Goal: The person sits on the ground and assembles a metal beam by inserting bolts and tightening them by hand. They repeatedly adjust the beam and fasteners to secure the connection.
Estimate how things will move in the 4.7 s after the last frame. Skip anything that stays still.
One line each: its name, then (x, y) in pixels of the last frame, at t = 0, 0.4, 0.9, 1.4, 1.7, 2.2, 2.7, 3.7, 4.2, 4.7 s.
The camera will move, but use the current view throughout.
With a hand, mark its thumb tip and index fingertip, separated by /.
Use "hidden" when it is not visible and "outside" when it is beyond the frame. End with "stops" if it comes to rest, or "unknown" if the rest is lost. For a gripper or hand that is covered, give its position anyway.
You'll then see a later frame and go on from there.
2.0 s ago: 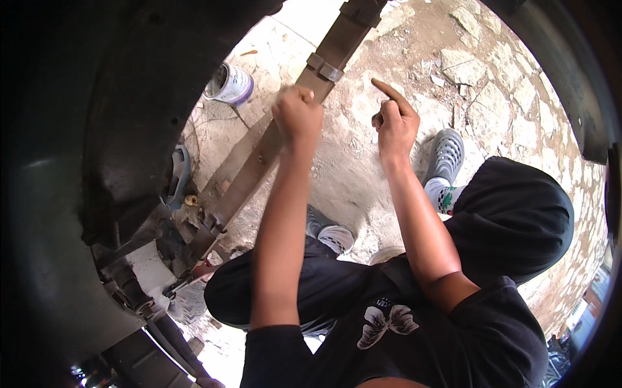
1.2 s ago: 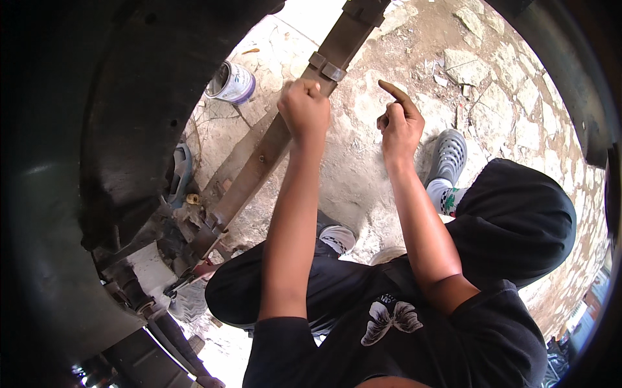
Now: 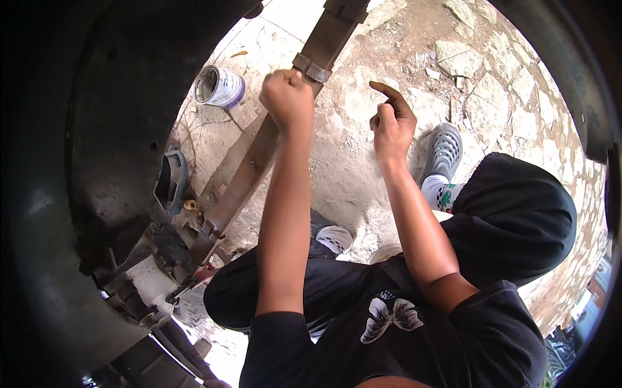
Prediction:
left hand: (294, 78)/(296, 77) (296, 83)/(302, 83) (304, 81)/(305, 79) (304, 85)/(306, 84) (303, 84)/(307, 83) (306, 90)/(305, 89) (298, 90)/(298, 89) (289, 116)/(289, 116) (289, 121)/(290, 121) (292, 115)/(293, 114)
right hand: (384, 108)/(373, 87) (381, 109)/(371, 88) (388, 110)/(377, 89) (388, 107)/(376, 88) (383, 107)/(371, 88) (385, 108)/(372, 91) (380, 110)/(365, 95) (357, 124)/(343, 126) (362, 122)/(350, 124) (368, 120)/(355, 123)

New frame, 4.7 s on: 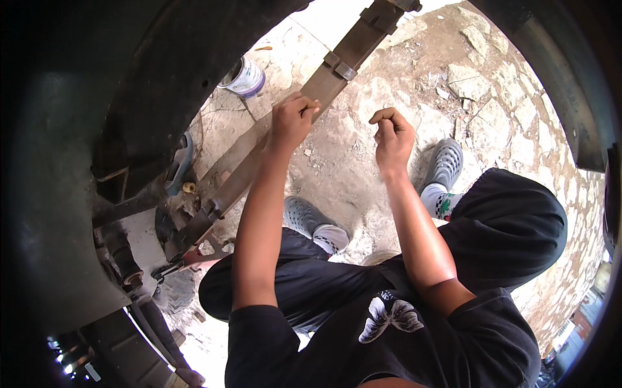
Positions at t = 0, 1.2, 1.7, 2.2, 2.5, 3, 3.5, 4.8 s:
small brown piece of sandpaper: (318, 104) hidden (297, 127) (294, 125) (298, 122) (303, 118) (309, 113) (314, 110)
left hand: (313, 107)/(314, 107) (305, 116)/(302, 117) (297, 126)/(297, 127) (295, 123)/(293, 123) (329, 84)/(327, 84) (315, 103)/(315, 103) (309, 114)/(308, 113) (313, 112)/(314, 110)
right hand: (383, 121)/(371, 122) (386, 123)/(375, 124) (398, 123)/(386, 122) (395, 130)/(383, 131) (390, 136)/(380, 137) (395, 135)/(384, 136) (399, 135)/(389, 135) (399, 131)/(389, 133)

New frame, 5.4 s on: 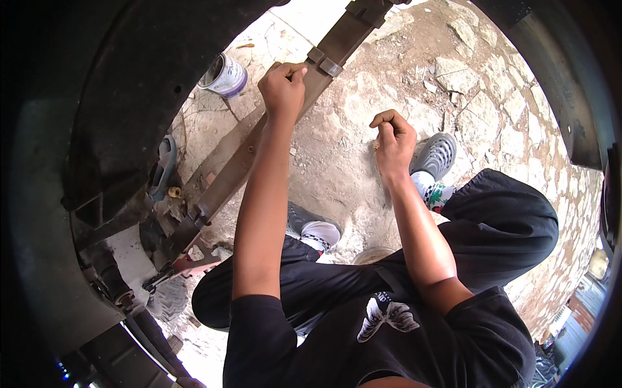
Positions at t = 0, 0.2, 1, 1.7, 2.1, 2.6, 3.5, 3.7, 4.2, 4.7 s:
small brown piece of sandpaper: (304, 99) (307, 96) (317, 83) (312, 84) (308, 85) (302, 85) hidden hidden hidden hidden
left hand: (302, 70)/(302, 66) (315, 75)/(314, 71) (311, 82)/(314, 79) (306, 73)/(310, 72) (305, 89)/(307, 86) (300, 88)/(302, 84) (309, 68)/(310, 65) (295, 83)/(297, 81) (307, 67)/(306, 63) (301, 77)/(300, 73)
right hand: (383, 123)/(372, 125) (388, 124)/(376, 125) (397, 123)/(386, 124) (398, 123)/(387, 124) (397, 126)/(386, 126) (390, 125)/(380, 126) (381, 124)/(370, 126) (382, 122)/(372, 123) (372, 125)/(361, 127) (369, 123)/(359, 124)

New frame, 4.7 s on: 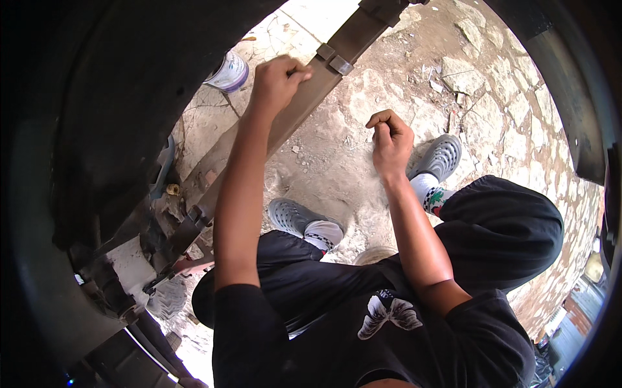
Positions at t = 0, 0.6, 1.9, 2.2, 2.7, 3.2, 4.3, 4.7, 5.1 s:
left hand: (308, 75)/(307, 70) (276, 108)/(275, 106) (286, 99)/(286, 96) (269, 139)/(268, 136) (280, 129)/(279, 126) (302, 104)/(300, 102) (295, 111)/(292, 110) (306, 89)/(305, 85) (302, 80)/(300, 77)
right hand: (378, 124)/(368, 125) (361, 134)/(353, 129) (361, 142)/(352, 140) (369, 135)/(361, 133) (364, 139)/(356, 137) (372, 137)/(365, 137) (389, 128)/(383, 126) (392, 127)/(384, 126) (410, 123)/(403, 120)

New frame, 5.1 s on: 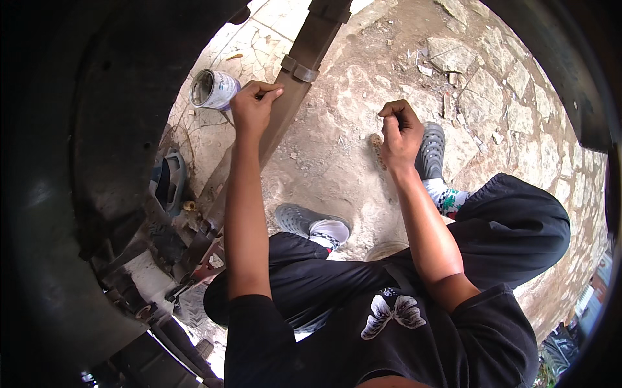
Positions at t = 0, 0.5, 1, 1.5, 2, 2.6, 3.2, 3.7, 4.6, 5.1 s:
small brown piece of sandpaper: (281, 87) (280, 97) (305, 122) (301, 148) (334, 115) hidden hidden hidden hidden hidden
left hand: (279, 92)/(277, 89) (279, 100)/(278, 97) (304, 125)/(302, 120) (297, 156)/(295, 148) (314, 138)/(317, 133) (294, 98)/(292, 94) (259, 127)/(253, 122) (254, 143)/(241, 138) (279, 148)/(253, 127) (261, 148)/(244, 133)
right hand: (389, 116)/(382, 114) (389, 114)/(381, 114) (378, 112)/(372, 112) (305, 154)/(306, 148) (333, 121)/(333, 116) (315, 69)/(304, 65) (310, 79)/(318, 80) (302, 71)/(295, 64) (314, 75)/(313, 64) (300, 105)/(296, 95)

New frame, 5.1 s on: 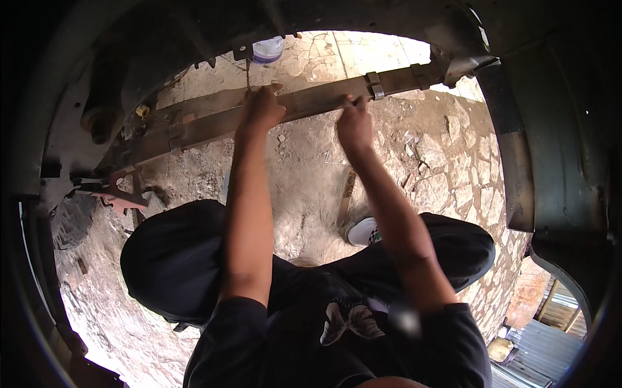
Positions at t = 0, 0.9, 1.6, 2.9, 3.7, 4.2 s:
left hand: (283, 109)/(280, 88) (271, 91)/(272, 84) (259, 94)/(267, 84) (258, 92)/(265, 80) (264, 98)/(267, 89) (270, 98)/(274, 87)
right hand: (346, 107)/(344, 99) (297, 110)/(298, 106) (297, 120)/(292, 115) (289, 117)/(288, 116) (293, 105)/(291, 102) (287, 98)/(290, 93)

